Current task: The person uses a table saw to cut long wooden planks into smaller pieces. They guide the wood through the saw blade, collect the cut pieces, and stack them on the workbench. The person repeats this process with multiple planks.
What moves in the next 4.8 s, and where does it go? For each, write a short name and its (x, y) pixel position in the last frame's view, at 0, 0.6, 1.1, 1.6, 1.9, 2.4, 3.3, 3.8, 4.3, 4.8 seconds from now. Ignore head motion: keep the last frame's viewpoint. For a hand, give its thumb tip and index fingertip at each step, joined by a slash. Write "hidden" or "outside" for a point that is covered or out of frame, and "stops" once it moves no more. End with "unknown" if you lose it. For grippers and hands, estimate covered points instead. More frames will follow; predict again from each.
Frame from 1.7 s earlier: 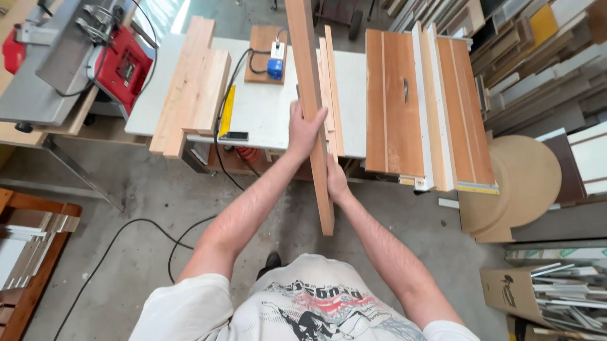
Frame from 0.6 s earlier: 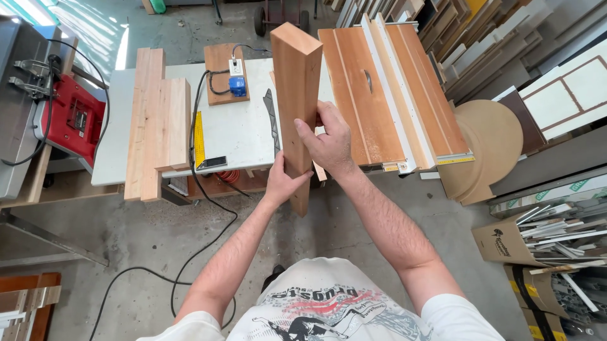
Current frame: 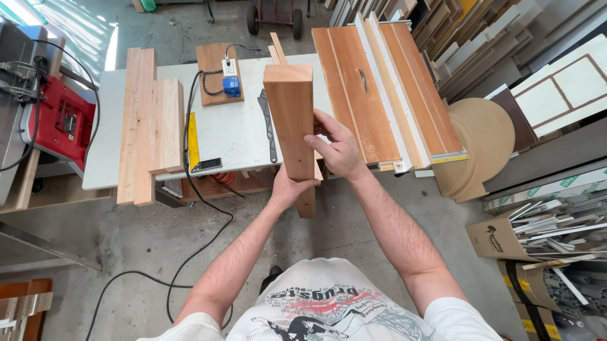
long thick wooden plank: (297, 142) (280, 207) (290, 191) (378, 209) (423, 227) (451, 227) (409, 183) (405, 173) stops
left hand: (322, 182)/(301, 157) (321, 189)/(323, 191) (327, 215)/(326, 199) (388, 205)/(382, 208) (422, 217)/(416, 220) (411, 169)/(403, 148) (399, 162)/(387, 156) (395, 151)/(383, 146) stops
right hand: (306, 136)/(307, 108) (281, 222)/(282, 206) (292, 220)/(308, 186) (420, 274)/(419, 281) (461, 295)/(454, 303) (478, 295)/(473, 305) (434, 211)/(430, 226) (429, 237)/(435, 219) (449, 275)/(437, 246) (449, 276)/(434, 240)

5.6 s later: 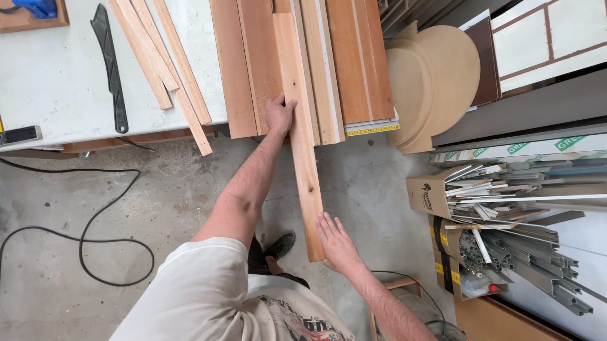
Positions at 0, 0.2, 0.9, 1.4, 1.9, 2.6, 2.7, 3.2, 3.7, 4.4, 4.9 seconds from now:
long thick wooden plank: (301, 135) (301, 134) (301, 127) (301, 124) (300, 120) (300, 113) (299, 112) (298, 106) (299, 98) (297, 86) (295, 79)
left hand: (296, 103)/(284, 93) (296, 100)/(283, 91) (294, 94)/(282, 85) (294, 90)/(282, 81) (295, 86)/(285, 86) (294, 89)/(280, 77) (295, 88)/(283, 79) (295, 89)/(282, 77) (294, 86)/(283, 80) (295, 85)/(284, 82) (293, 87)/(281, 77)
right hand: (327, 261)/(318, 222) (327, 259)/(317, 220) (327, 252)/(317, 213) (326, 249)/(317, 209) (326, 244)/(316, 205) (324, 236)/(314, 196) (324, 235)/(314, 195) (322, 230)/(313, 189) (321, 223)/(312, 183) (320, 213)/(310, 174) (318, 205)/(308, 167)

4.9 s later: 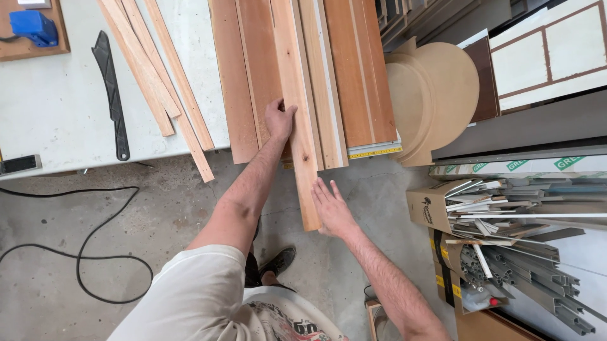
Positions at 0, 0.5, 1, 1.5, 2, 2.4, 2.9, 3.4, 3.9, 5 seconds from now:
long thick wooden plank: (298, 102) (299, 93) (297, 89) (297, 83) (296, 79) (296, 73) (295, 64) (294, 58) (292, 52) (291, 42)
right hand: (322, 230)/(312, 191) (323, 224)/(311, 185) (323, 218)/(311, 179) (322, 213)/(311, 175) (323, 208)/(311, 168) (323, 200)/(310, 162) (323, 193)/(310, 154) (323, 186)/(310, 148) (321, 181)/(309, 142) (319, 167)/(307, 129)

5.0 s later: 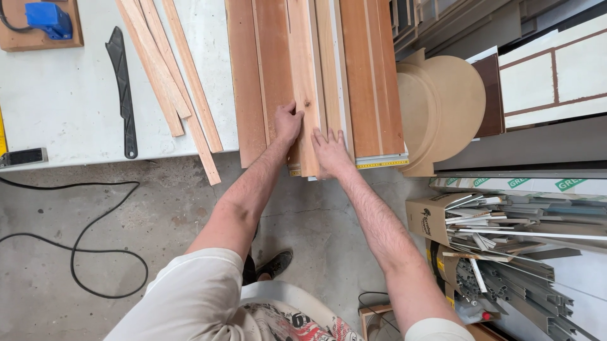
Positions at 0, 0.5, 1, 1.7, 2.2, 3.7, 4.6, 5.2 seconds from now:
long thick wooden plank: (303, 49) (302, 42) (302, 38) (303, 31) (301, 26) (300, 19) outside outside
left hand: (303, 113)/(294, 100) (302, 109)/(295, 98) (301, 112)/(294, 100) (311, 157)/(298, 118) (307, 156)/(297, 114) (232, 131)/(223, 105) (232, 138)/(221, 105) unknown
right hand: (323, 175)/(313, 136) (320, 167)/(312, 126) (320, 163)/(311, 121) (322, 155)/(312, 114) (317, 151)/(312, 110) (316, 128)/(313, 86) (313, 109)/(309, 65) (312, 98)/(309, 54)

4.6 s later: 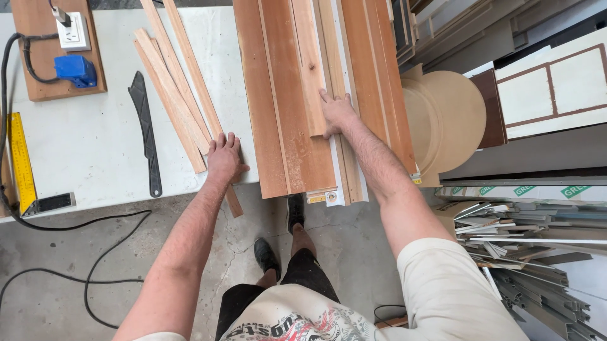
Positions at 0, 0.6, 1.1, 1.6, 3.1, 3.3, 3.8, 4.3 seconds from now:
long thick wooden plank: (307, 30) (308, 20) (306, 12) (304, 2) outside outside outside outside
right hand: (327, 139)/(321, 98) (326, 128)/(320, 88) (324, 120)/(319, 79) (322, 109)/(317, 69) (320, 81)/(314, 42) (318, 80)/(313, 39) (317, 70)/(312, 31) (311, 32)/outside

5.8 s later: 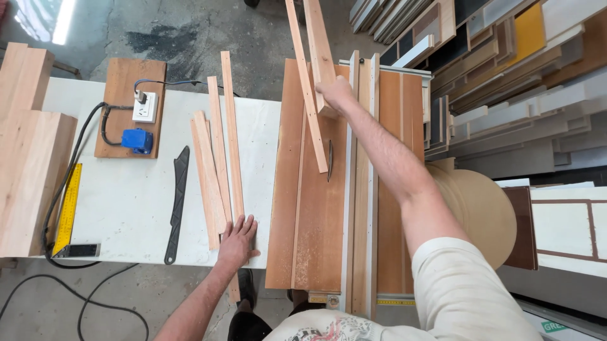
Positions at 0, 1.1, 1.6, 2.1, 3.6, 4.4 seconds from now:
long thick wooden plank: (320, 40) hidden hidden (395, 334) outside outside
thin wooden offcut strip: (305, 81) (288, 93) (243, 141) (205, 208) (227, 173) (227, 173)
left hand: (259, 255)/(256, 224) (293, 105)/(299, 105) (252, 165)/(250, 165) (227, 302)/(230, 279) outside outside

